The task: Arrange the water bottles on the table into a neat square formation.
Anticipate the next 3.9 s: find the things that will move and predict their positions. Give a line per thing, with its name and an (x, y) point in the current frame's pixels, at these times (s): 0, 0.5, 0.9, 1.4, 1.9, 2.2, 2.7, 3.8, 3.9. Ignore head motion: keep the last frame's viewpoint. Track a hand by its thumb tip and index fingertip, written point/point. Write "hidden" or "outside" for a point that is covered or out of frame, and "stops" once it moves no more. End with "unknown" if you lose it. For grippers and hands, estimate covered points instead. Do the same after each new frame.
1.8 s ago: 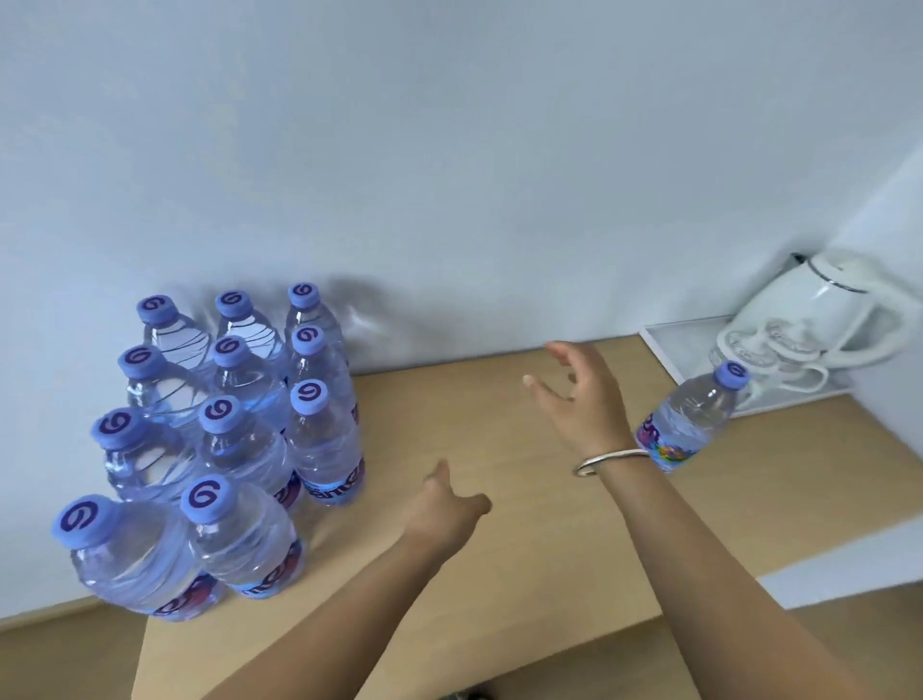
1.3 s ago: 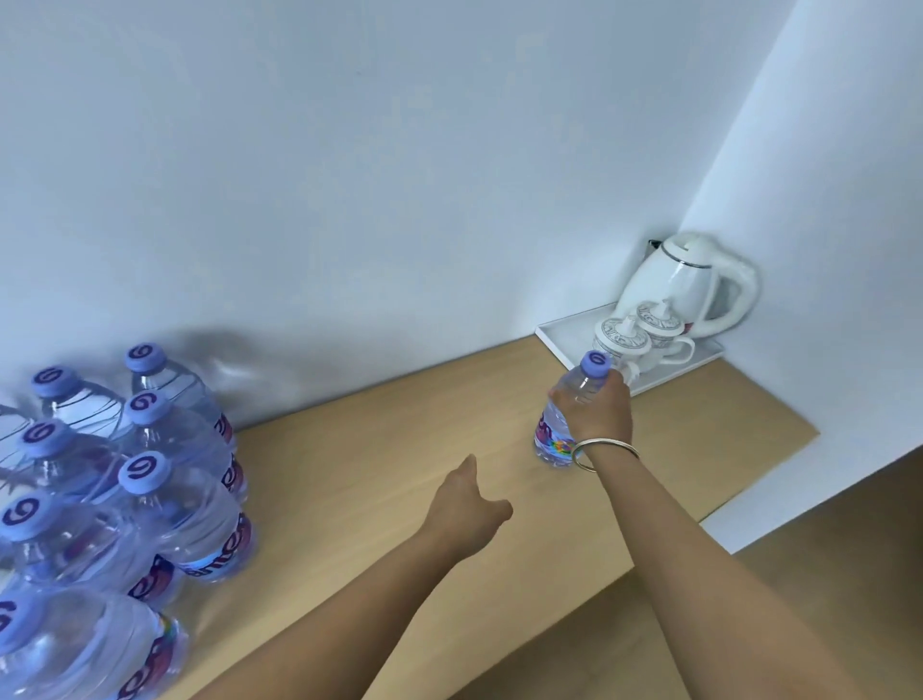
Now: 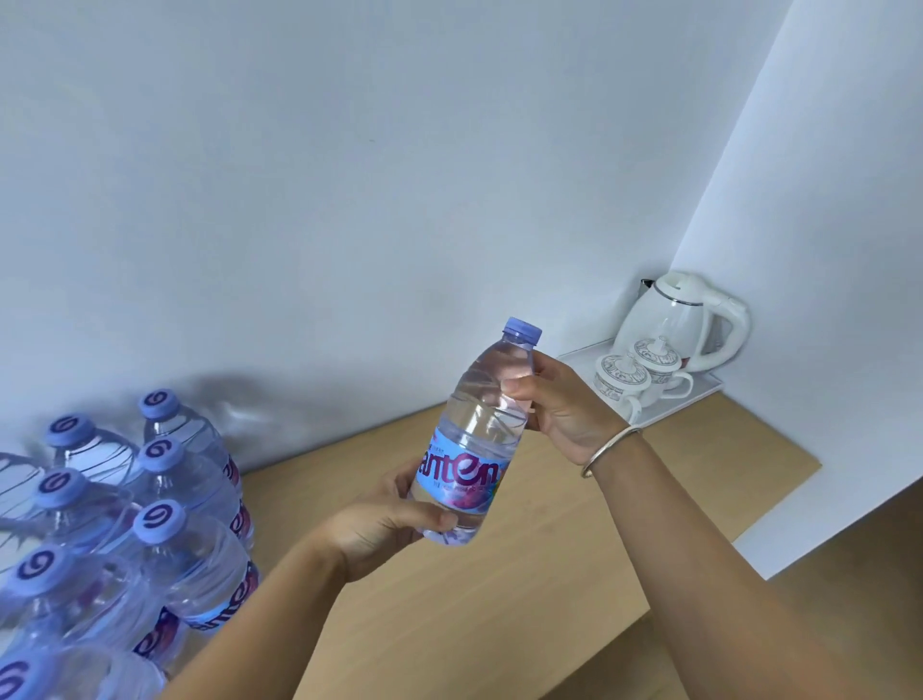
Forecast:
water bottle with blue cap: (477, 436) (370, 480) (257, 593) (212, 648) (220, 639) (212, 639) (211, 647) (217, 637) (215, 639)
water bottle with blue cap: (72, 681) (72, 681) (72, 681) (72, 681) (72, 681) (72, 681) outside outside outside
left hand: (456, 535)/(471, 486) (399, 597)/(359, 530) (294, 692)/(244, 630) outside outside/(236, 699) outside outside outside outside
right hand: (495, 392)/(484, 366) (329, 457)/(342, 433) (174, 622)/(200, 556) outside/(167, 608) outside/(183, 588) outside/(170, 590) (142, 627)/(160, 589) (141, 628)/(154, 642) (139, 627)/(141, 649)

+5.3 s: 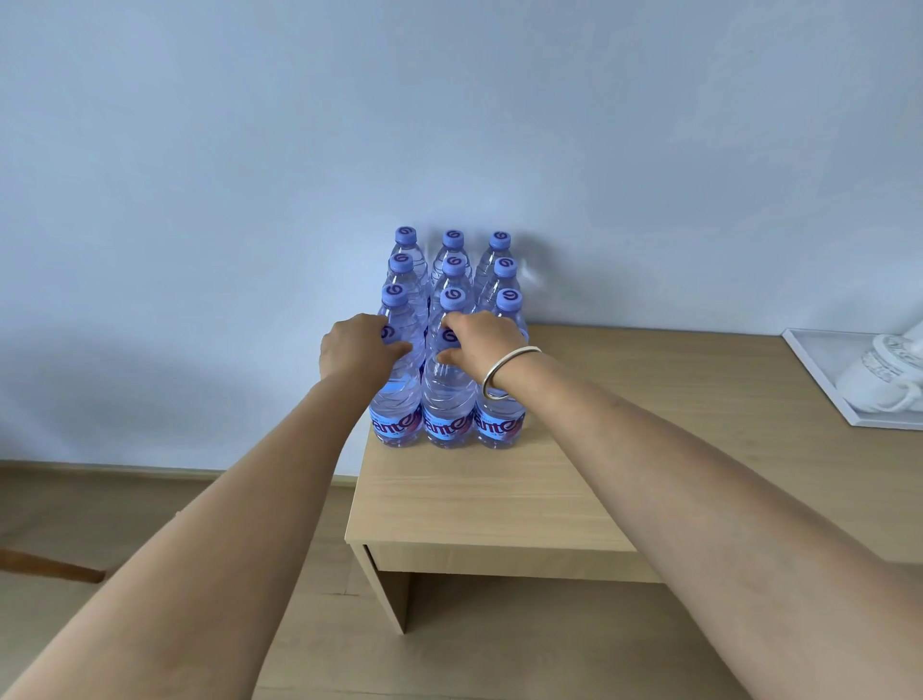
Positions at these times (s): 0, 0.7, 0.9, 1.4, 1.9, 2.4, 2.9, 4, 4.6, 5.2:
left hand: (398, 343)/(375, 350) (402, 342)/(391, 334) (404, 341)/(391, 317) (412, 336)/(380, 308) (417, 303)/(398, 300) (363, 346)/(386, 387) (396, 355)/(418, 368) (389, 356)/(406, 374) (390, 294)/(409, 326) (409, 260)/(411, 273)
right hand: (438, 348)/(450, 329) (438, 349)/(446, 326) (439, 348)/(447, 326) (435, 341)/(447, 315) (497, 313)/(518, 312) (535, 344)/(532, 376) (522, 341)/(498, 381) (524, 345)/(503, 380) (529, 315)/(508, 341) (526, 283)/(500, 304)

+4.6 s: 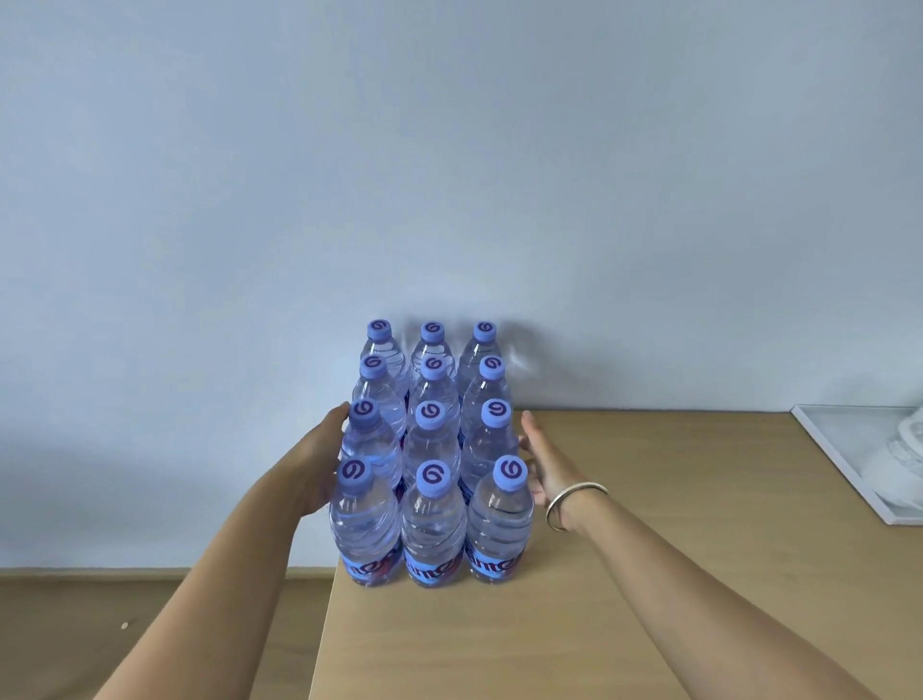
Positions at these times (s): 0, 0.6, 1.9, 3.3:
left hand: (360, 405)/(383, 441) (381, 366)/(385, 376) (385, 369)/(380, 362) (360, 417)/(325, 396)
right hand: (521, 421)/(499, 450) (517, 382)/(488, 403) (493, 383)/(472, 419) (537, 520)/(523, 462)

